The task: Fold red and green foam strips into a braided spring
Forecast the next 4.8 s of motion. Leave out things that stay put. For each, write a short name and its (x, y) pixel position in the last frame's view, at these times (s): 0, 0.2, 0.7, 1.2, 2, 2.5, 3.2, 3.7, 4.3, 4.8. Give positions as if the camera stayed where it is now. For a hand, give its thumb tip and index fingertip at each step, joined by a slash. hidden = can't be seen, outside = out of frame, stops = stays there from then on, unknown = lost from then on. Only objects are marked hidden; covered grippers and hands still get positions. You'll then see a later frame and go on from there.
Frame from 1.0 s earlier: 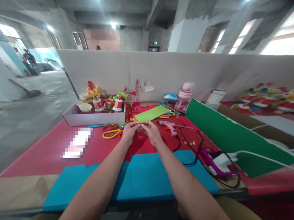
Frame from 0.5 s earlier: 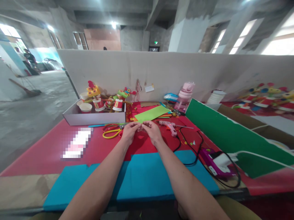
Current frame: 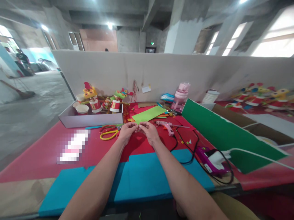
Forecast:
pink hot glue gun: (167, 126) (167, 126) (165, 124) (162, 116) (151, 121) stops
right hand: (138, 125)/(140, 124) (146, 121)/(146, 121) (167, 130)/(169, 126) (162, 119)/(162, 120) (152, 127)/(151, 123) (152, 128)/(151, 122) (152, 127)/(150, 119) stops

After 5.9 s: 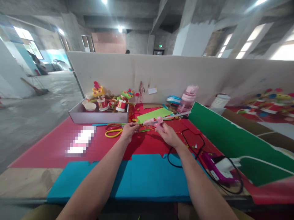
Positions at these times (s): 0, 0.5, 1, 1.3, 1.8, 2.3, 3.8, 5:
pink hot glue gun: (155, 122) (158, 122) (171, 124) (169, 126) (170, 129) stops
left hand: (141, 126)/(138, 126) (140, 124)/(138, 125) (140, 124)/(138, 124) (141, 125)/(139, 125) (141, 123)/(140, 124) (142, 124)/(141, 125) (144, 125)/(141, 125) (144, 124)/(144, 122)
right hand: (156, 128)/(156, 118) (157, 128)/(157, 124) (170, 126)/(171, 133) (169, 128)/(170, 131) (149, 119)/(149, 121) (143, 125)/(143, 123) (144, 124)/(145, 125) (146, 123)/(147, 125)

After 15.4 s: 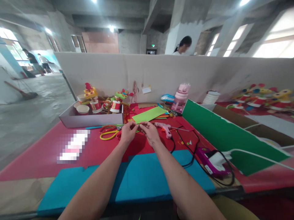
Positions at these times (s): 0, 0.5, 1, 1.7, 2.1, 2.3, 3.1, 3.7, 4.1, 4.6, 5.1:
yellow-handled scissors: (113, 132) (116, 129) (109, 125) (121, 138) (122, 138) (122, 139) (123, 138) (122, 138) (122, 138) (118, 133) (120, 137)
left hand: (139, 125)/(138, 128) (112, 134)/(113, 127) (106, 135)/(108, 125) (117, 144)/(122, 135) (118, 145)/(122, 135) (119, 144)/(123, 134) (120, 144)/(124, 136) (119, 144)/(123, 135) (118, 144)/(123, 135) (115, 140)/(120, 133) (116, 143)/(120, 134)

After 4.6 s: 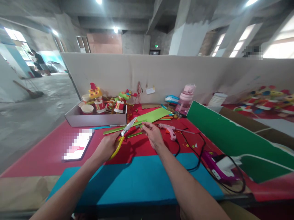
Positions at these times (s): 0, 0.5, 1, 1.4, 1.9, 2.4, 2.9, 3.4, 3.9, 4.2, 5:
yellow-handled scissors: (123, 134) (125, 138) (126, 138) (127, 138) (127, 138) (112, 138) (111, 138) stops
left hand: (120, 140)/(124, 133) (120, 143)/(124, 134) (122, 145)/(125, 135) (122, 144)/(126, 135) (122, 145)/(126, 136) (111, 141)/(111, 137) (109, 141)/(109, 137) (146, 139)/(154, 130) (139, 127)/(137, 124) (140, 129)/(139, 125) (135, 122)/(135, 124)
right hand: (142, 126)/(143, 123) (144, 125)/(147, 124) (142, 127)/(144, 124) (142, 127)/(144, 125) (142, 127)/(144, 126) (143, 126)/(145, 126) (153, 122)/(146, 125) (154, 121)/(146, 125) (147, 123)/(145, 125) (142, 125)/(141, 126) (142, 126)/(141, 123)

